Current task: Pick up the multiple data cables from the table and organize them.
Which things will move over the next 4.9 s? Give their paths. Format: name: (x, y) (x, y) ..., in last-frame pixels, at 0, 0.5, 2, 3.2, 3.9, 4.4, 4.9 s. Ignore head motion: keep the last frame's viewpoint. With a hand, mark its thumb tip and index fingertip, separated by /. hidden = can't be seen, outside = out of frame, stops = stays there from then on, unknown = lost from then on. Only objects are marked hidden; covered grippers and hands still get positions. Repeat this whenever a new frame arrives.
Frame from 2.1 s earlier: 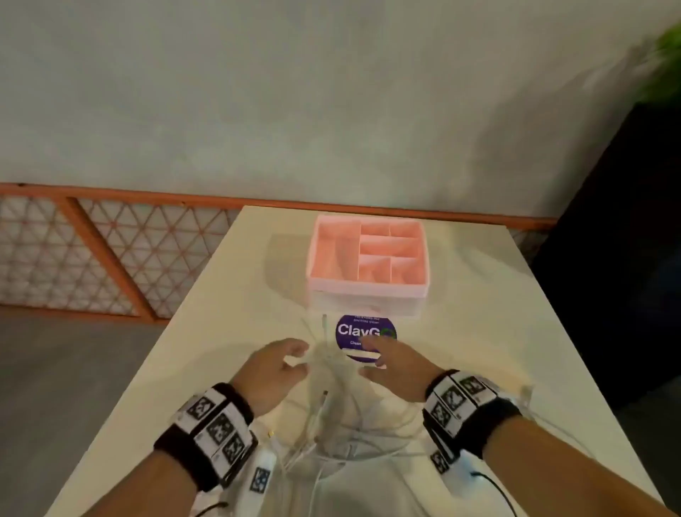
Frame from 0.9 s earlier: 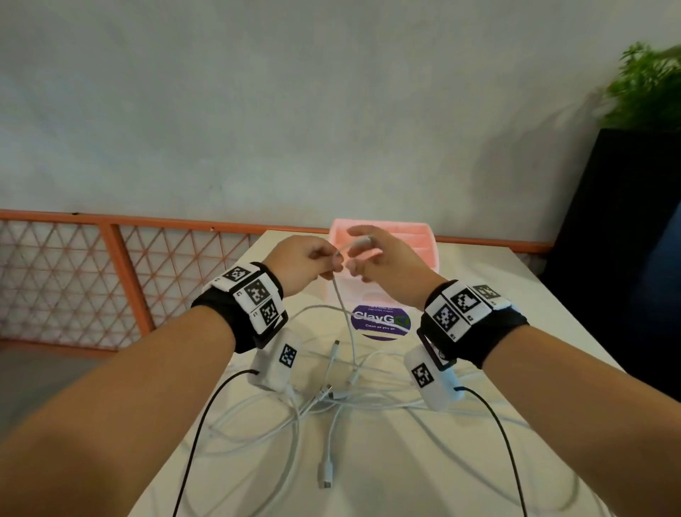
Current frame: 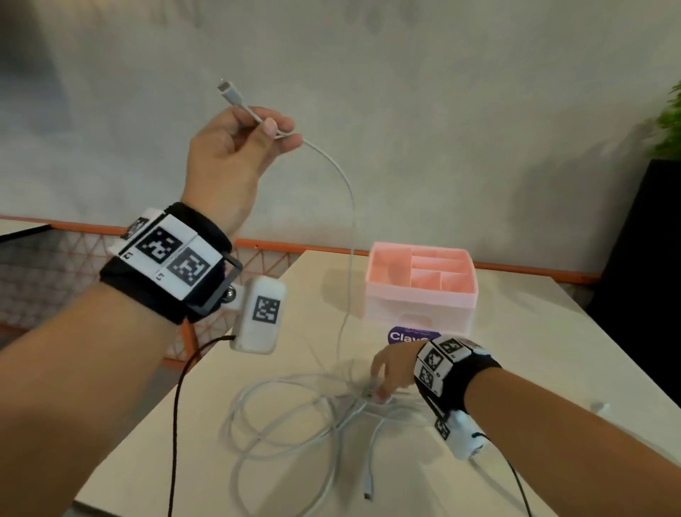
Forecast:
bunch of white data cables: (335, 403) (323, 418) (354, 409) (453, 428) (390, 420) (490, 407) (392, 413)
left hand: (272, 123)/(278, 123) (255, 173)/(258, 174) (272, 190)/(297, 181) (388, 223)/(414, 217) (273, 173)/(290, 173) (482, 283)/(466, 285) (364, 170)/(373, 187)
right hand: (374, 398)/(373, 375) (400, 402)/(404, 407) (420, 376)/(412, 372) (400, 276)/(402, 278) (531, 366)/(550, 368) (484, 286)/(480, 280) (522, 353)/(525, 361)

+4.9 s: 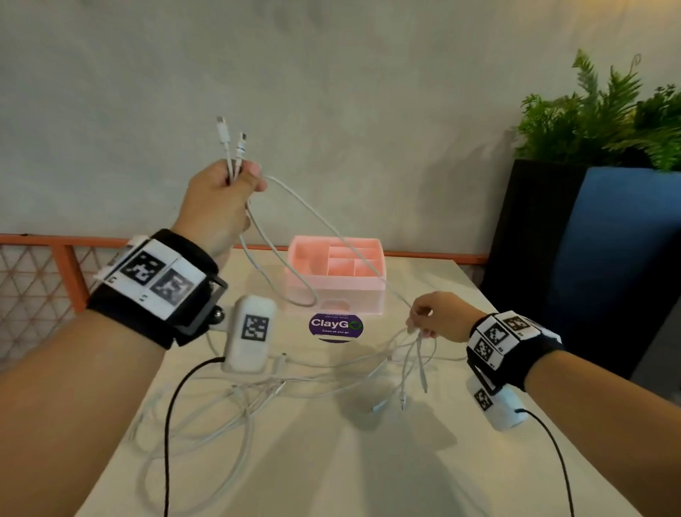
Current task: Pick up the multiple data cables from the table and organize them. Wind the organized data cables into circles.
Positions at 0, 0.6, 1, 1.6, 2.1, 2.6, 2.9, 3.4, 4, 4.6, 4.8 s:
bunch of white data cables: (287, 378) (278, 387) (285, 394) (285, 392) (372, 362) (315, 383) (288, 380) (313, 377) (297, 396) (277, 392) (270, 392)
left hand: (253, 161)/(261, 177) (211, 174)/(221, 191) (210, 168)/(230, 174) (219, 172)/(230, 197) (338, 221)/(340, 228) (278, 175)/(295, 189) (185, 102)/(208, 120) (316, 217)/(306, 207) (206, 137)/(220, 161) (178, 159)/(165, 131) (177, 153)/(193, 160)
right hand: (413, 320)/(416, 327) (453, 213)/(446, 206) (442, 307)/(430, 274) (457, 315)/(452, 321) (350, 230)/(347, 230) (383, 333)/(379, 336) (384, 333)/(384, 336) (348, 224)/(341, 222) (387, 301)/(382, 310) (439, 302)/(442, 307) (421, 326)/(421, 306)

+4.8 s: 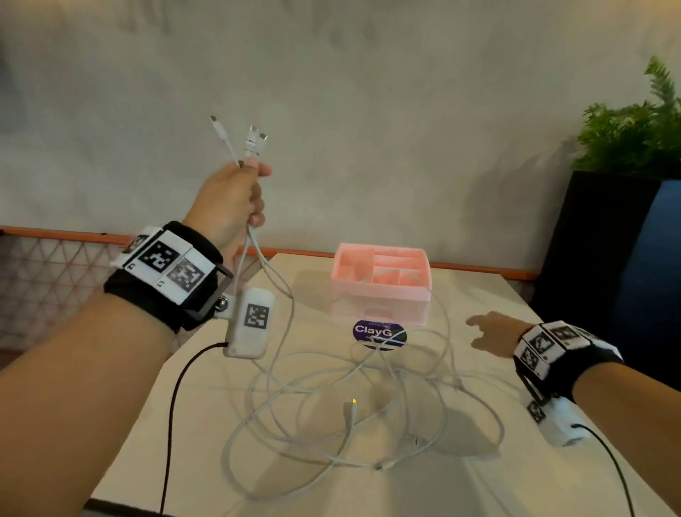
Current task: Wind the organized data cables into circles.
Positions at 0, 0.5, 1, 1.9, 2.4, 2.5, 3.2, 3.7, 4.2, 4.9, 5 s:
bunch of white data cables: (325, 389) (287, 332) (295, 327) (372, 218) (337, 346) (332, 352) (330, 365) (366, 393) (365, 392) (310, 351) (319, 341)
left hand: (254, 165)/(267, 172) (275, 166)/(292, 178) (275, 143)/(291, 159) (215, 131)/(235, 145) (249, 193)/(261, 204) (251, 198)/(264, 212) (265, 196)/(280, 216) (360, 250)/(358, 258) (353, 258)/(361, 268) (308, 196)/(326, 209) (283, 185)/(300, 196)
right hand: (469, 339)/(468, 318) (252, 267)/(252, 230) (282, 297)/(277, 302) (527, 157)/(516, 147) (448, 360)/(440, 325) (422, 366)/(416, 326) (380, 326)/(373, 323) (348, 222)/(348, 206) (331, 231)/(333, 235) (294, 326)/(299, 328) (302, 315)/(307, 311)

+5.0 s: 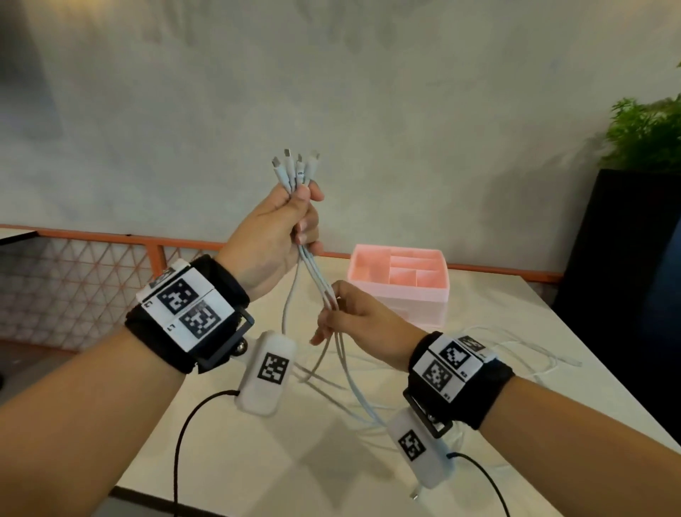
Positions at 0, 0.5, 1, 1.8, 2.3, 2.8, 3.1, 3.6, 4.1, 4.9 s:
bunch of white data cables: (338, 341) (344, 293) (376, 257) (388, 313) (389, 412) (398, 409) (406, 409) (442, 391) (415, 390) (414, 401)
left hand: (304, 187)/(321, 198) (192, 106)/(208, 117) (196, 127)/(216, 143) (245, 175)/(263, 184) (272, 197)/(288, 206) (308, 218)/(314, 231) (336, 233)/(345, 250) (393, 277)/(404, 296) (378, 273)/(389, 275) (371, 256)/(386, 270)
right hand: (321, 315)/(326, 312) (407, 337)/(405, 346) (469, 285)/(478, 285) (471, 322)/(467, 286) (513, 417)/(515, 407) (564, 357)/(537, 343) (526, 342)/(516, 348) (484, 295)/(472, 275) (416, 355)/(404, 329) (396, 367)/(399, 346)

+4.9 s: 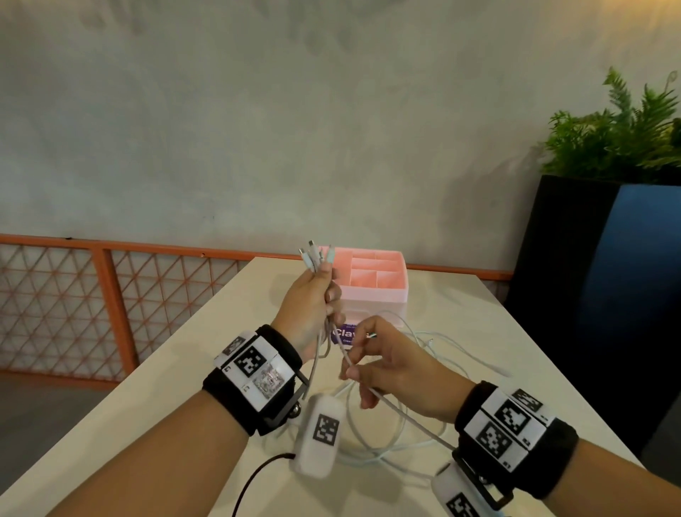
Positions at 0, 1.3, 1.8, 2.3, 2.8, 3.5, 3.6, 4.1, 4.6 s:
bunch of white data cables: (367, 405) (311, 393) (318, 404) (267, 360) (301, 316) (338, 336) (340, 336) (303, 299) (255, 366)
left hand: (325, 259)/(340, 273) (214, 174)/(219, 196) (250, 211)/(258, 226) (243, 190)/(253, 209) (132, 149)/(147, 171) (371, 302)/(340, 310) (359, 294)/(336, 305) (300, 249)/(295, 257) (274, 221)/(270, 245)
right hand: (349, 371)/(352, 350) (479, 333)/(478, 351) (450, 317)/(443, 287) (250, 391)/(248, 385) (429, 353)/(436, 349) (365, 304)/(365, 294) (377, 308)/(379, 302) (469, 263)/(454, 258) (279, 346)/(277, 285)

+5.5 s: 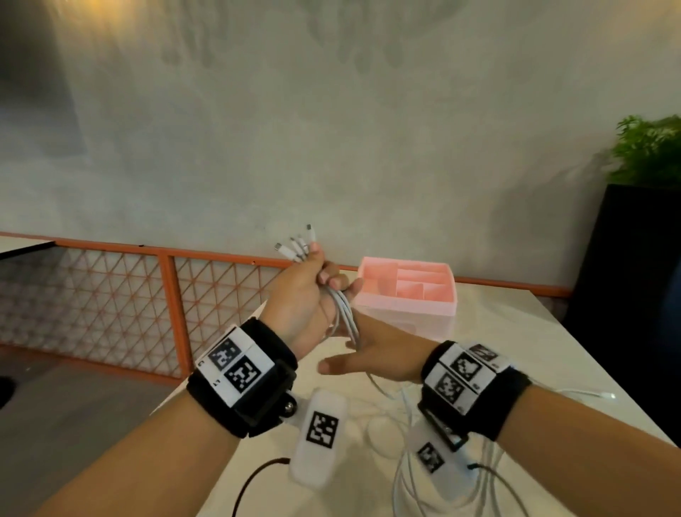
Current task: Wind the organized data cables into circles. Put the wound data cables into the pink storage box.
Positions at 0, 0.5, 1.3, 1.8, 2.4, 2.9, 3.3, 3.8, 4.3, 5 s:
bunch of white data cables: (351, 325) (353, 293) (414, 264) (437, 266) (387, 342) (385, 343) (368, 332) (315, 320) (389, 334) (414, 342)
left hand: (319, 244)/(325, 261) (254, 243)/(265, 257) (368, 318)/(350, 348) (382, 306)/(371, 331) (416, 338)/(412, 351) (415, 325)/(403, 359) (385, 289)/(398, 311) (331, 260)/(330, 277) (424, 364)/(408, 336) (442, 364)/(408, 394)
right hand: (317, 364)/(311, 317) (369, 306)/(388, 321) (419, 251)/(441, 264) (432, 273)/(434, 289) (375, 293)/(386, 302) (388, 256)/(374, 264) (360, 418)/(354, 365) (415, 358)/(430, 376) (390, 279)/(402, 277) (433, 240)/(416, 263)

